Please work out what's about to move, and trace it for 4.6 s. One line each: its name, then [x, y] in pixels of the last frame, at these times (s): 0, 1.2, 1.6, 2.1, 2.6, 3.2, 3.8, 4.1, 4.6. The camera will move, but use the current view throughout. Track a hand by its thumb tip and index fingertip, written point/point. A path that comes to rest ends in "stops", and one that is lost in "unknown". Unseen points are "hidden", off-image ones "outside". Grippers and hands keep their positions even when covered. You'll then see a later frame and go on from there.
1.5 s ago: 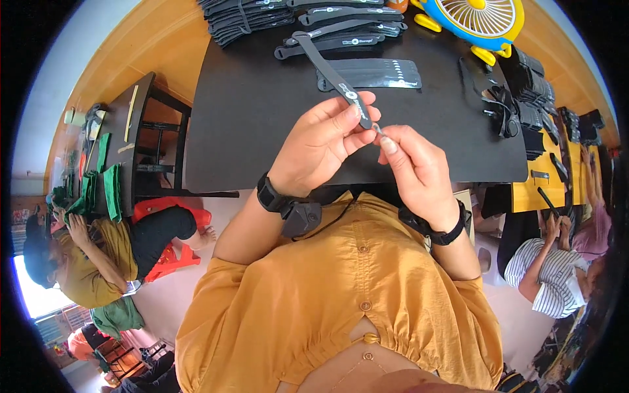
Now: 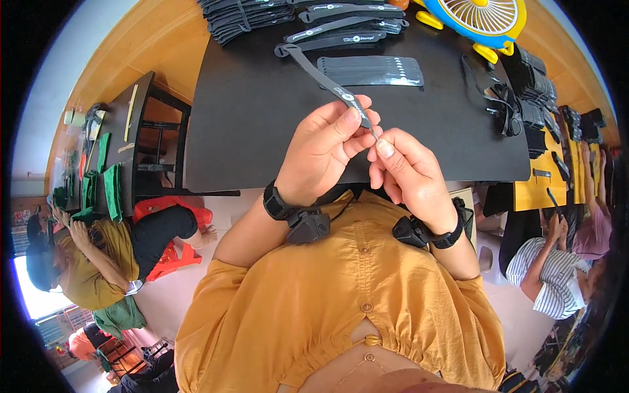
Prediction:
black hook-and-loop strap: [324, 81] [303, 108] [296, 114] [302, 115] [285, 119] [293, 114] [292, 104] [289, 105] [288, 108]
black hook-and-loop strap: [324, 81] [303, 108] [296, 114] [302, 115] [285, 119] [293, 114] [292, 104] [289, 105] [288, 108]
small yellow-handled metal tool: [376, 138] [393, 180] [393, 181] [393, 181] [392, 180] [395, 180] [373, 140] [373, 140] [368, 137]
left hand: [346, 110]/[367, 99] [355, 115]/[366, 124] [356, 119]/[367, 129] [363, 127]/[371, 137] [359, 129]/[367, 134] [366, 130]/[370, 137] [358, 123]/[365, 134] [359, 123]/[366, 133] [352, 123]/[360, 124]
right hand: [383, 143]/[373, 160] [388, 144]/[378, 164] [394, 144]/[382, 169] [389, 145]/[382, 171] [389, 147]/[374, 169] [391, 146]/[378, 169] [379, 150]/[380, 156] [386, 156]/[387, 152] [382, 151]/[383, 151]

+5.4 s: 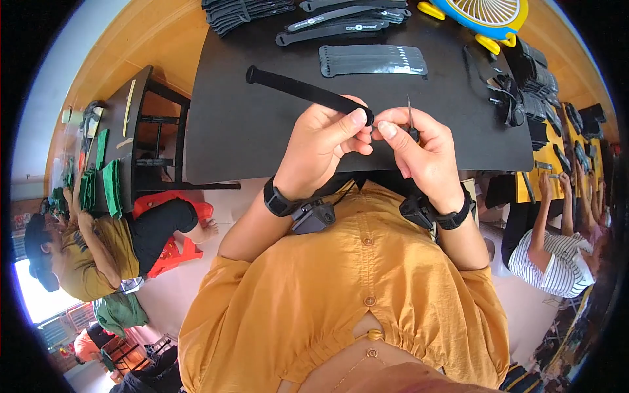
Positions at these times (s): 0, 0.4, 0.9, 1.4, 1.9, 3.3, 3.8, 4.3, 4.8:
black hook-and-loop strap: [311, 93] [302, 95] [290, 103] [293, 109] [321, 88] [297, 123] [320, 93] [323, 97] [309, 98]
black hook-and-loop strap: [311, 93] [302, 95] [290, 103] [293, 109] [321, 88] [297, 123] [320, 93] [323, 97] [309, 98]
small yellow-handled metal tool: [414, 134] [408, 137] [400, 140] [394, 139] hidden [380, 146] [379, 130] [375, 125] [368, 125]
left hand: [356, 110]/[366, 112] [358, 116]/[366, 114] [354, 122]/[360, 123] [343, 148]/[338, 139] [336, 147]/[333, 133] [345, 140]/[344, 135] [329, 131]/[331, 126] [338, 130]/[337, 125] [327, 123]/[329, 127]
right hand: [384, 128]/[378, 123] [377, 131]/[373, 125] [372, 131]/[364, 127] [371, 131]/[368, 125] [363, 146]/[353, 135] [359, 132]/[356, 125] [350, 121]/[351, 118] [353, 117]/[354, 116] [340, 120]/[339, 115]

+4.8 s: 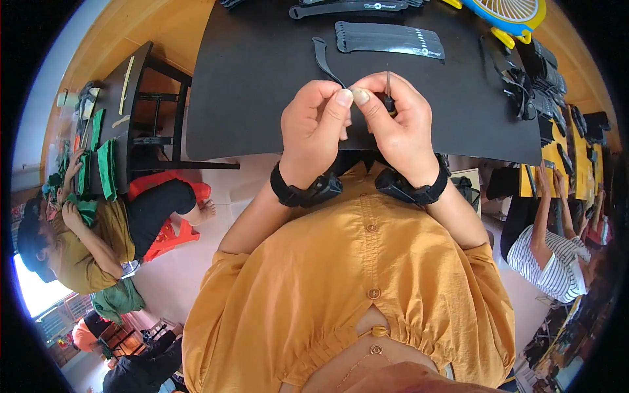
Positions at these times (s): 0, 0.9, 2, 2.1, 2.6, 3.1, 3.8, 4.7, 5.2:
black hook-and-loop strap: [327, 71] [340, 65] [329, 82] [325, 82] [266, 38] [288, 45] hidden [431, 40] [474, 42]
black hook-and-loop strap: [327, 71] [340, 66] [319, 66] [312, 69] [262, 41] [283, 64] [271, 77] [333, 88] [287, 92]
small yellow-handled metal tool: [389, 103] [390, 104] [378, 87] [375, 84] [352, 82] [325, 33] [308, 80] [458, 60] [486, 75]
left hand: [346, 98]/[347, 102] [343, 103]/[347, 110] [316, 75]/[322, 81] [311, 83]/[311, 74] [256, 45]/[261, 59] [282, 62]/[294, 68] [267, 83]/[278, 92] [339, 94]/[345, 103] [296, 72]/[305, 74]
right hand: [360, 95]/[359, 91] [348, 103]/[350, 80] [346, 79]/[344, 78] [343, 77]/[339, 74] [345, 87]/[339, 63] [339, 41]/[327, 19] [282, 91]/[276, 59] [432, 34]/[427, 50] [488, 42]/[474, 36]

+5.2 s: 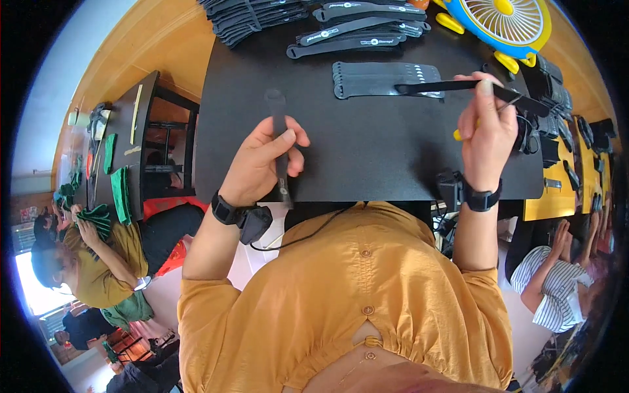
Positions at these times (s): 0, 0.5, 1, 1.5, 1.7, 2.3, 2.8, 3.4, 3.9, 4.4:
black hook-and-loop strap: [470, 85] [395, 174] [378, 165] [386, 126] [389, 107] [389, 103] [391, 103] [389, 98] stops
black hook-and-loop strap: [281, 147] [304, 122] [334, 126] [323, 90] [325, 81] [321, 82] [321, 84] [338, 78] [378, 140] [392, 108]
small yellow-handled metal tool: [482, 121] [446, 147] [408, 174] [440, 143] [449, 133] [472, 109] [468, 108] [451, 128] [433, 149] [472, 111]
left hand: [288, 127]/[297, 128] [339, 129]/[347, 138] [362, 141]/[368, 137] [343, 112]/[332, 116] [344, 99]/[335, 103] [343, 100]/[329, 105] [341, 102]/[326, 104] [353, 65]/[389, 91] [352, 128]/[352, 128] [347, 103]/[336, 109]
right hand: [486, 84]/[471, 76] [396, 176]/[386, 171] [382, 189]/[381, 182] [435, 141]/[436, 145] [440, 117]/[440, 121] [446, 103]/[451, 111] [445, 104]/[448, 111] [396, 135]/[393, 114] [417, 164]/[420, 161] [448, 114]/[451, 119]

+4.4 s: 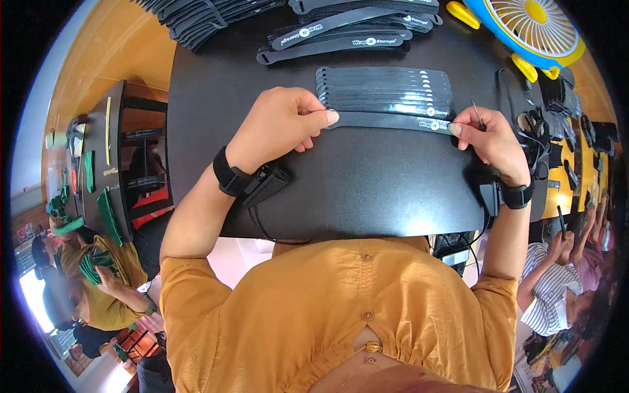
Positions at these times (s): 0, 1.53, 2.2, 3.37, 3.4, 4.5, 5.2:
black hook-and-loop strap: [388, 121] [388, 119] [384, 117] [373, 108] [374, 108] [427, 64] hidden
small yellow-handled metal tool: [483, 127] [481, 124] [473, 118] [481, 175] [482, 176] hidden [400, 173]
flat sheet of overlapping black straps: [383, 90] [383, 90] [383, 90] [383, 93] [384, 93] [377, 60] [233, 112]
left hand: [334, 117]/[322, 122] [335, 120]/[317, 120] [324, 118]/[293, 121] [409, 95]/[389, 75] [409, 96]/[389, 78] outside [194, 105]/[189, 93]
right hand: [454, 127]/[456, 133] [452, 118]/[457, 127] [448, 115]/[455, 126] [465, 165]/[468, 166] [465, 164]/[468, 166] [455, 158]/[449, 131] [365, 175]/[358, 166]

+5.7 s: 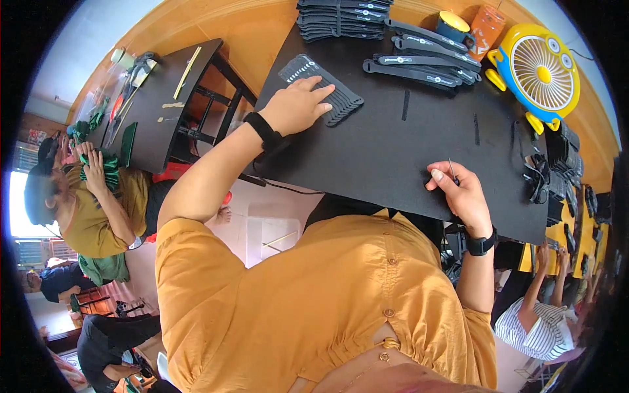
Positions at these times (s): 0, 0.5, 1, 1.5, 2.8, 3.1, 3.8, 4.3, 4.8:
small yellow-handled metal tool: [456, 181] [456, 182] [441, 183] [399, 189] [408, 193] [404, 193] [408, 195] [408, 197] [431, 178]
flat sheet of overlapping black straps: [321, 89] [311, 101] [359, 147] [347, 147] [347, 149] [350, 149] [310, 69] [323, 51] [315, 53]
left hand: [327, 105]/[331, 86] [309, 90]/[312, 85] [326, 124]/[340, 112] [317, 167]/[338, 145] [310, 117]/[303, 115] [315, 114]/[316, 101] [321, 92]/[323, 69] [356, 58]/[354, 41] [393, 64]/[384, 59]
right hand: [435, 172]/[429, 171] [435, 172]/[430, 171] [424, 174]/[423, 167] [398, 189]/[389, 167] [401, 193]/[399, 167] [399, 193]/[397, 166] [400, 195]/[398, 169] [402, 197]/[400, 172] [418, 182]/[414, 158]

